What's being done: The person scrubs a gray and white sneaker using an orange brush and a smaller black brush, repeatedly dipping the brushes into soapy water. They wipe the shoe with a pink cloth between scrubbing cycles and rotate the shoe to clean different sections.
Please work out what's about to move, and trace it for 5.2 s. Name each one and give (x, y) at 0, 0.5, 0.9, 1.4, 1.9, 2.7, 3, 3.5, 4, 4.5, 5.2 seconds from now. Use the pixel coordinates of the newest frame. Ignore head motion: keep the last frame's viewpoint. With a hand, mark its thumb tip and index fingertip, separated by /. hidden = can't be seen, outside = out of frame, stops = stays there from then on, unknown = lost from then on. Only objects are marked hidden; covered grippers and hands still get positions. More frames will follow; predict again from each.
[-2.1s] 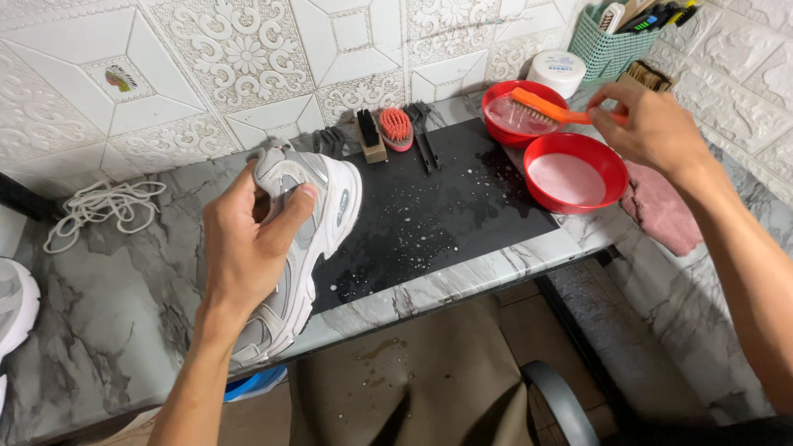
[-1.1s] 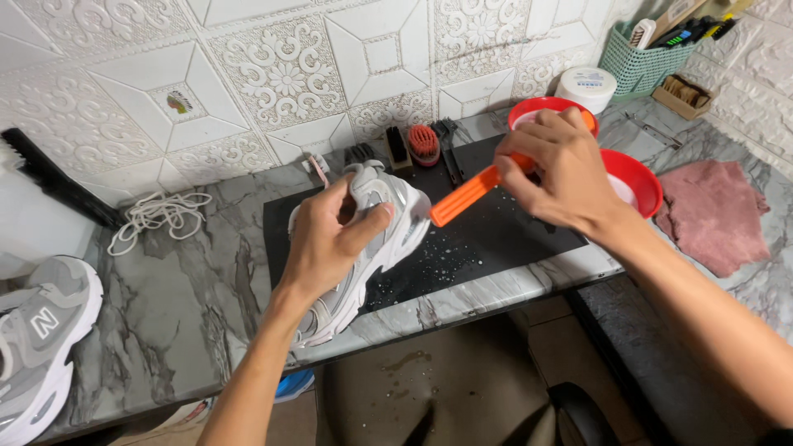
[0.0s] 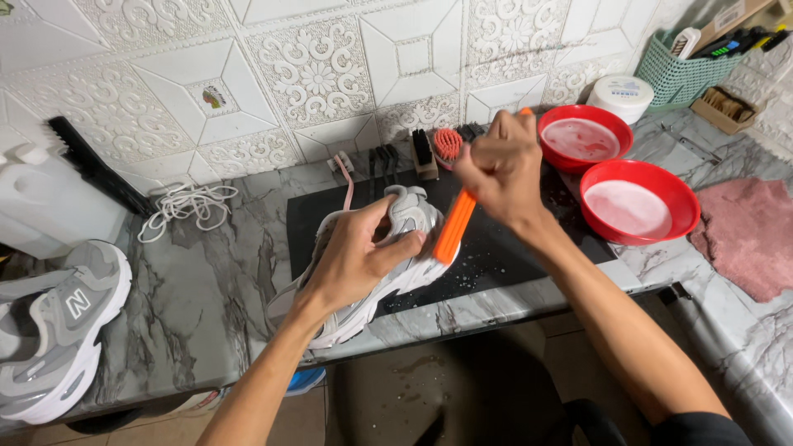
long orange brush: (470, 192) (465, 196) (480, 167) (484, 167) (480, 166) (470, 173) (454, 205) (458, 201) (455, 202) (461, 180) (486, 165)
left hand: (427, 240)/(405, 245) (420, 232)/(402, 237) (416, 230)/(399, 234) (421, 228)/(408, 230) (414, 208)/(409, 219) (413, 208)/(404, 219) (415, 214)/(406, 220) (414, 211)/(406, 217) (407, 205)/(400, 219) (405, 203)/(393, 224) (394, 204)/(387, 213)
right hand: (465, 155)/(486, 194) (464, 151)/(483, 190) (479, 134)/(499, 170) (484, 128)/(507, 165) (486, 126)/(507, 167) (472, 135)/(493, 168) (453, 164)/(474, 199) (457, 157)/(477, 194) (458, 157)/(481, 192) (462, 141)/(485, 175) (491, 123)/(507, 164)

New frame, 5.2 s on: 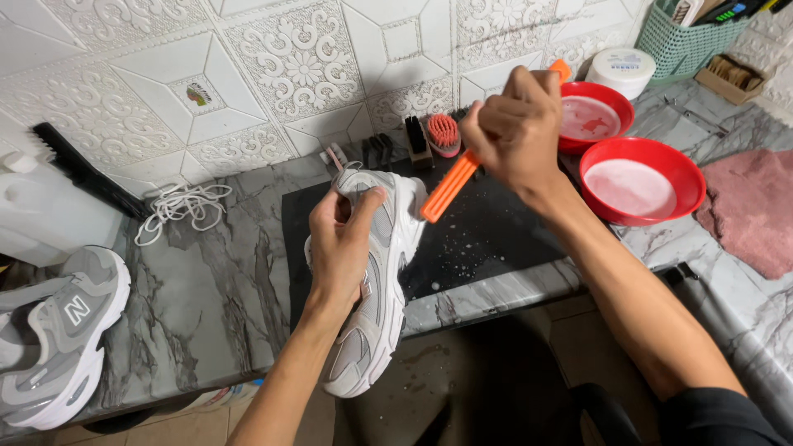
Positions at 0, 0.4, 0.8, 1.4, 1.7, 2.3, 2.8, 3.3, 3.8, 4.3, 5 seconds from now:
gray and white sneaker: (375, 278) (373, 278) (346, 268) (354, 277) (351, 276) (362, 274) (367, 278) (380, 291) (379, 292) (376, 294) (383, 292)
long orange brush: (476, 155) (450, 223) (625, 82) (606, 122) (639, 126) (666, 194) (609, 150) (485, 200) (480, 199) (476, 203) (477, 175)
left hand: (382, 200)/(376, 209) (381, 198)/(374, 209) (330, 186)/(321, 215) (345, 194)/(348, 203) (338, 194)/(340, 207) (353, 192)/(354, 206) (372, 195)/(370, 204) (412, 228)/(402, 232) (416, 239)/(404, 242) (410, 231)/(394, 240) (399, 216)/(392, 220)
right hand: (479, 111)/(498, 153) (438, 184)/(467, 219) (636, 104)/(637, 81) (617, 128)/(615, 130) (653, 140)/(654, 136) (684, 211)/(684, 197) (628, 167)/(609, 153) (471, 156)/(514, 197) (466, 153)/(507, 190) (464, 163)/(504, 198) (477, 128)/(506, 173)

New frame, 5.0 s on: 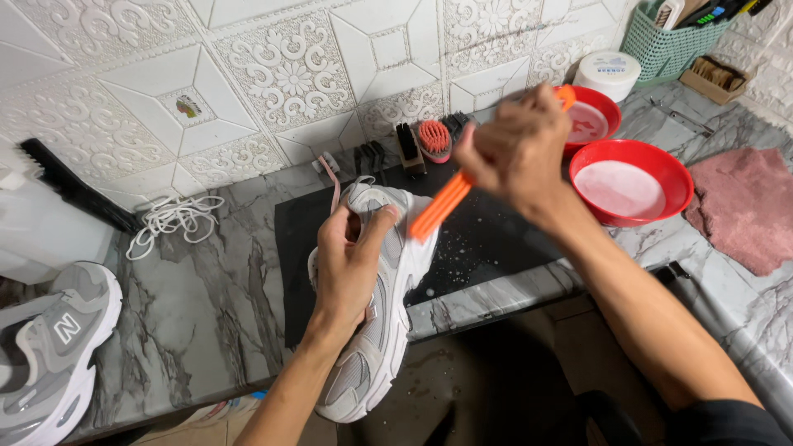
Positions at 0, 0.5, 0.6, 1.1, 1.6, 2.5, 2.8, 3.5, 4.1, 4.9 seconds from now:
gray and white sneaker: (378, 297) (378, 295) (374, 284) (362, 248) (388, 251) (362, 259) (387, 285) (384, 294) (381, 292) (373, 277)
long orange brush: (468, 177) (477, 168) (509, 106) (600, 105) (617, 120) (633, 146) (501, 206) (464, 171) (445, 228) (427, 280)
left hand: (392, 220)/(386, 224) (374, 211)/(375, 223) (365, 207)/(366, 209) (372, 250)/(345, 196) (382, 244)/(382, 221) (361, 213)/(360, 208) (397, 232)/(391, 218) (396, 243)/(392, 231) (393, 241)/(388, 228) (380, 230)/(373, 222)
right hand: (467, 131)/(498, 175) (478, 128)/(508, 171) (511, 86)/(514, 114) (609, 116)/(614, 108) (624, 132)/(629, 127) (677, 174)/(661, 149) (476, 179)/(527, 210) (453, 132)/(492, 165) (424, 190)/(466, 221) (400, 249)/(444, 276)

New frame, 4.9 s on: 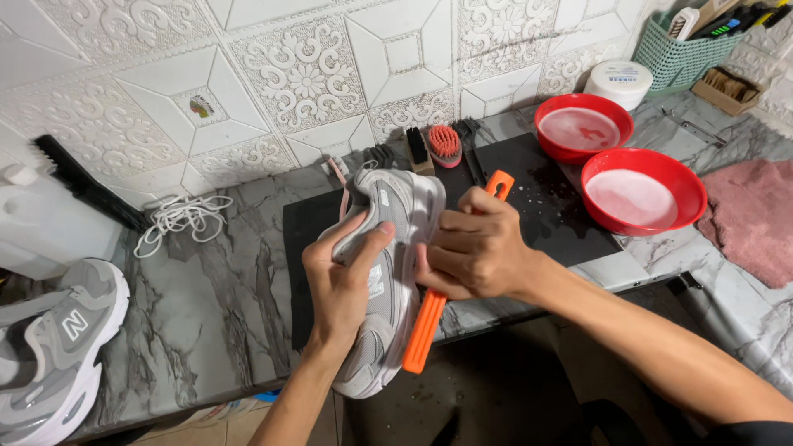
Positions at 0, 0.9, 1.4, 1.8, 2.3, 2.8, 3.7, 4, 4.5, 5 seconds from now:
gray and white sneaker: (385, 280) (386, 282) (385, 284) (360, 270) (366, 268) (352, 272) (389, 301) (384, 297) (383, 288) (372, 279)
long orange brush: (441, 285) (465, 221) (478, 199) (478, 223) (450, 279) (453, 244) (485, 174) (469, 208) (454, 238) (494, 179)
left hand: (394, 233)/(387, 225) (399, 238)/(389, 223) (398, 241)/(389, 231) (364, 231)/(355, 224) (379, 230)/(367, 224) (348, 227)/(336, 224) (400, 248)/(393, 238) (393, 246)/(391, 237) (393, 238)/(386, 232) (376, 231)/(367, 223)
right hand: (415, 254)/(458, 281) (453, 181)/(488, 215) (475, 156)/(507, 197) (466, 232)/(478, 251) (433, 291)/(451, 292) (446, 251)/(466, 255) (475, 141)/(511, 174) (456, 172)/(496, 203) (436, 201)/(481, 231) (489, 154)/(515, 183)

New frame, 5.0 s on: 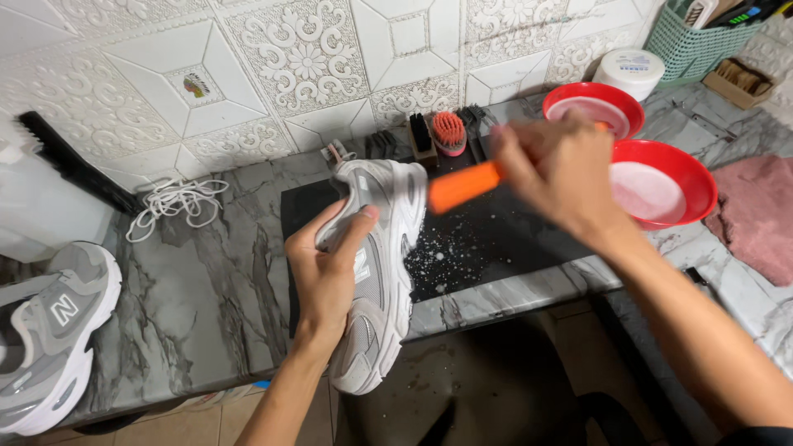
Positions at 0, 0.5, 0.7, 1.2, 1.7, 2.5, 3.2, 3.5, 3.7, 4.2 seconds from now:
gray and white sneaker: (373, 270) (367, 227) (373, 216) (368, 216) (370, 206) (377, 210) (368, 209) (367, 209) stops
long orange brush: (502, 168) (632, 107) (622, 126) (677, 153) (689, 158) (440, 203) (434, 194) (429, 216) (484, 141) (631, 109)
left hand: (378, 220)/(369, 212) (348, 174)/(343, 164) (359, 172)/(346, 156) (364, 202)/(353, 182) (360, 195)/(358, 181) (390, 187)/(390, 188) (366, 177)/(367, 168) (365, 183)/(364, 174) (359, 189)/(356, 178) (369, 204)/(360, 234)
right hand: (497, 143)/(523, 174) (647, 121)/(643, 112) (628, 136)/(629, 133) (703, 172)/(705, 156) (710, 187)/(708, 159) (408, 182)/(452, 198) (416, 164)/(454, 188) (406, 188)/(443, 210) (474, 115)/(498, 137) (646, 121)/(645, 114)

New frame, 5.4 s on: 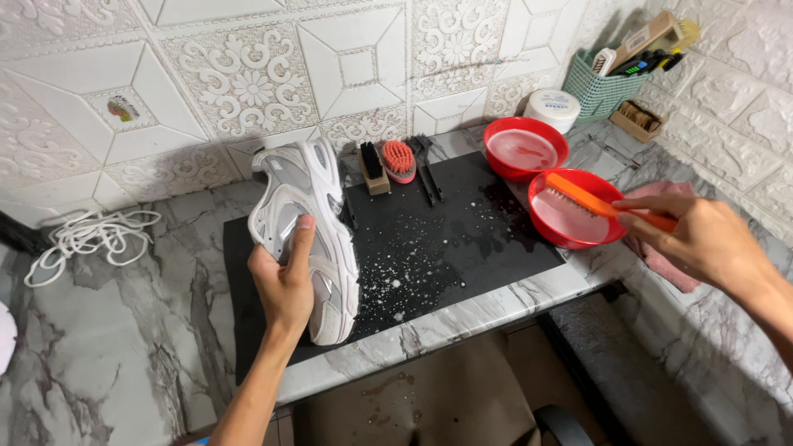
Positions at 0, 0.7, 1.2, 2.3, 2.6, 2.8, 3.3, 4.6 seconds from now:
long orange brush: (607, 208) (395, 194) (387, 210) (391, 215) (393, 213) (382, 248) (373, 298) (546, 154)
left hand: (306, 229)/(305, 255) (326, 236)/(324, 233) (331, 235)/(332, 237) (312, 232)/(314, 239) (310, 232)/(313, 236) (316, 225)/(316, 227) (318, 232)/(319, 238) (311, 238)/(304, 229)
right hand: (628, 227)/(621, 217) (364, 173)/(410, 189) (353, 204)/(402, 202) (378, 191)/(407, 207) (374, 186)/(403, 206) (358, 219)/(390, 237) (350, 288)/(381, 294) (557, 159)/(552, 159)

